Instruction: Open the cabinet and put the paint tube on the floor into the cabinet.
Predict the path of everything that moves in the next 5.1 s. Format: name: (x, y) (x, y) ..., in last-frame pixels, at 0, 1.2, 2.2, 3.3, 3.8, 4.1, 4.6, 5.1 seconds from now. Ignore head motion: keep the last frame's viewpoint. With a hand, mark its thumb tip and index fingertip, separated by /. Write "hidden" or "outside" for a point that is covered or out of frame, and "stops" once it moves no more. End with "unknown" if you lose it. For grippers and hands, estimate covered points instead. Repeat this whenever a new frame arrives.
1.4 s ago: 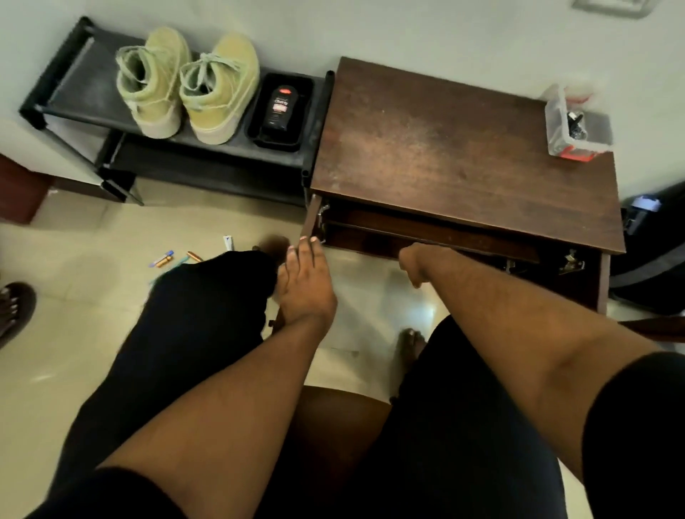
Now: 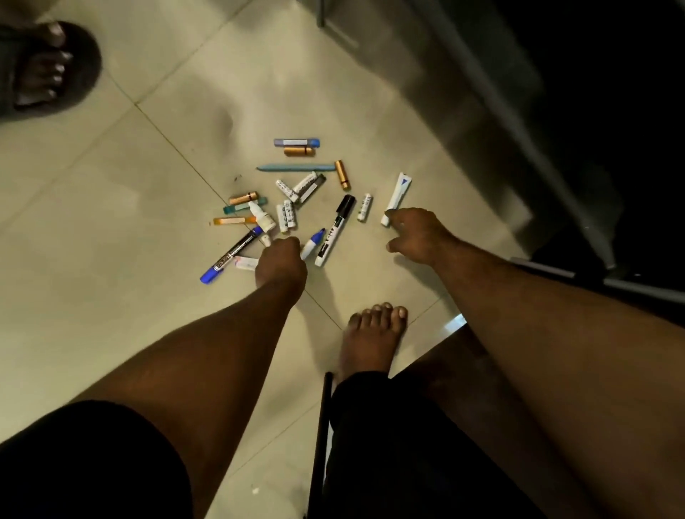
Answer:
white marker with blue cap: (312, 244) hidden outside hidden hidden hidden outside outside
white paint tube: (397, 197) hidden outside outside outside outside outside outside
right hand: (387, 244)/(389, 211) outside (670, 446)/(660, 423) (648, 447)/(652, 434) (672, 439)/(684, 416) outside outside outside

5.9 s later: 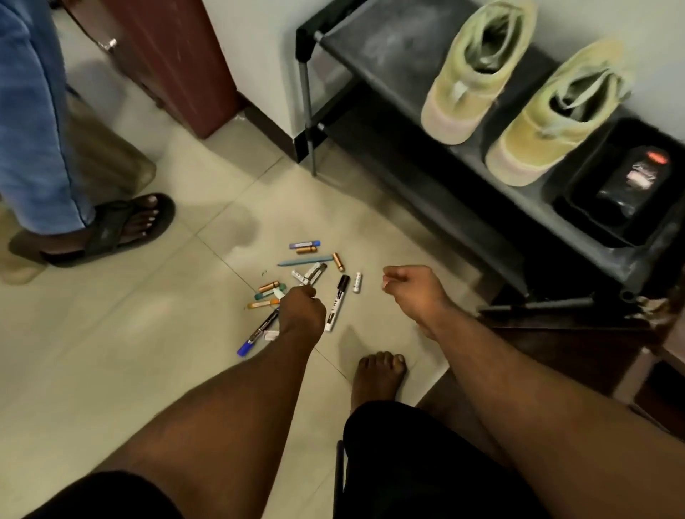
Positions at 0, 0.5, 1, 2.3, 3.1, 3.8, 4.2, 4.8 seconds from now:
white marker with black cap: (337, 303) (340, 292) (340, 292) outside (661, 419) (662, 400) stops
white battery: (358, 281) (357, 282) (363, 294) outside outside (675, 414) outside outside
left hand: (313, 301)/(315, 292) (335, 307)/(324, 303) (338, 311)/(333, 308) outside/(675, 488) (668, 421)/(653, 422) (666, 412)/(670, 408) (651, 443)/(643, 426) (588, 346)/(576, 321)
right hand: (382, 284)/(382, 269) (351, 303)/(353, 280) (361, 300)/(362, 293) outside (661, 434)/(681, 433) (679, 431)/(675, 422) outside outside

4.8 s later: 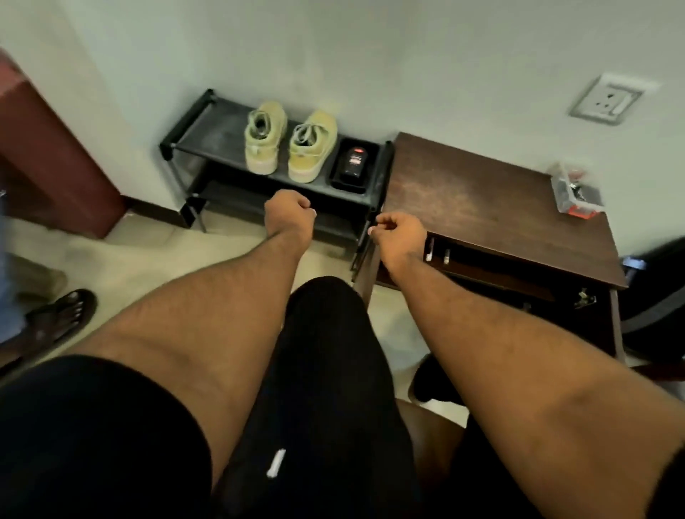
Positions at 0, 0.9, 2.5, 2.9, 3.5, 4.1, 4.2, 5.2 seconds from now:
white battery: hidden (218, 296) (429, 268) (439, 259) stops
copper battery: (245, 281) (245, 281) (464, 277) (463, 269) (454, 265) stops
left hand: (310, 209)/(307, 205) (217, 294)/(217, 291) (433, 272)/(429, 271) (444, 261)/(437, 263) (439, 262)/(432, 262) (437, 263)/(431, 261) (438, 265)/(432, 264) (207, 256)/(213, 244)
right hand: (371, 231)/(374, 222) (254, 290)/(246, 282) (455, 290)/(462, 286) (459, 268)/(467, 275) (456, 269)/(457, 270) (450, 271)/(452, 270) (448, 276)/(454, 274) (268, 248)/(264, 234)

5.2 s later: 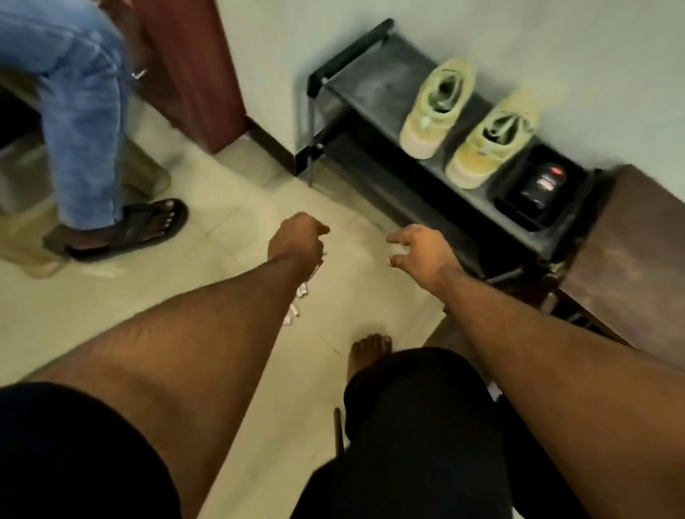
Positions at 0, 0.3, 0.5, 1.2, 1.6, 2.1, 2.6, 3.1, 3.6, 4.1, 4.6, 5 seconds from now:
small white stick: hidden (290, 304) (290, 304) (294, 309) (294, 308) (412, 262) (624, 410) (621, 390) (618, 381) stops
white battery: hidden (301, 281) (301, 281) (303, 289) (318, 284) (454, 259) (660, 434) (643, 403) (634, 393) (631, 388) stops
left hand: (314, 239)/(324, 226) (278, 301)/(280, 295) (281, 315)/(282, 307) (301, 312)/(285, 296) (303, 311)/(289, 298) (420, 279)/(409, 256) (623, 423)/(614, 409) (623, 400)/(613, 386) (614, 392)/(607, 380) (601, 403)/(621, 372) (555, 318)/(565, 279) (304, 279)/(304, 262)
right hand: (388, 262)/(388, 239) (333, 285)/(322, 268) (322, 299)/(306, 282) (305, 293)/(300, 282) (316, 291)/(316, 274) (448, 272)/(449, 248) (635, 453)/(630, 415) (612, 407)/(618, 398) (607, 393)/(618, 378) (613, 412)/(620, 402) (599, 361)/(595, 325) (385, 263)/(380, 233)

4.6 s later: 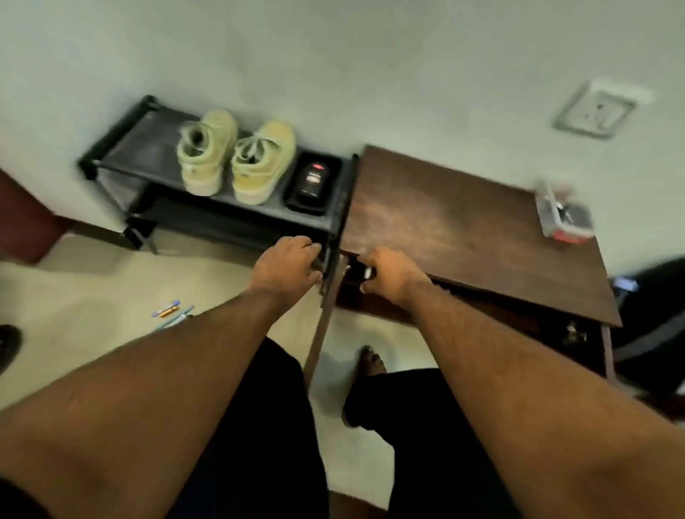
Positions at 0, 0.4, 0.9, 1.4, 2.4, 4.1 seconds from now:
white eraser: hidden hidden (165, 387) (169, 388) (373, 276) (451, 297)
white battery: (170, 352) (170, 352) (170, 352) (176, 355) (431, 311) (458, 298)
left hand: (320, 270)/(319, 240) (132, 338)/(132, 323) (154, 399)/(155, 386) (166, 392)/(162, 389) (385, 288)/(364, 290) (450, 297)/(441, 295)
right hand: (363, 286)/(358, 262) (195, 289)/(186, 266) (188, 353)/(171, 350) (182, 351)/(180, 346) (431, 314)/(440, 325) (469, 309)/(466, 308)

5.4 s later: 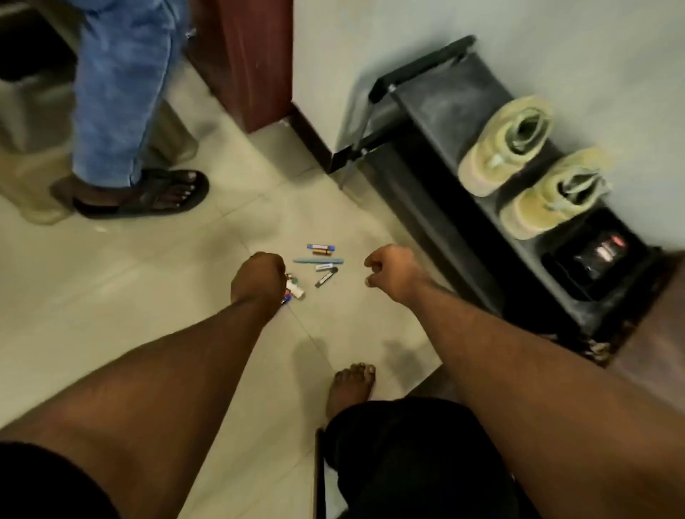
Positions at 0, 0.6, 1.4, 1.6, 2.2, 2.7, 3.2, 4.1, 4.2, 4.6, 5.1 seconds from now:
black and blue marker: (285, 300) (272, 309) (377, 292) (451, 299) outside outside (562, 455) outside outside outside hidden
small white dropper bottle: (294, 288) (292, 286) (399, 291) (478, 318) outside outside outside outside outside outside hidden
left hand: (279, 278)/(282, 279) (267, 314)/(262, 312) (370, 305)/(366, 305) (444, 313)/(440, 310) outside outside (483, 500)/(475, 487) outside/(671, 499) (672, 464)/(658, 453) (389, 273)/(390, 277) (290, 286)/(292, 284)
right hand: (369, 282)/(368, 264) (293, 299)/(292, 286) (399, 295)/(397, 289) (472, 324)/(481, 316) outside outside outside outside/(682, 518) (672, 499)/(664, 485) (446, 318)/(447, 303) (341, 289)/(338, 277)

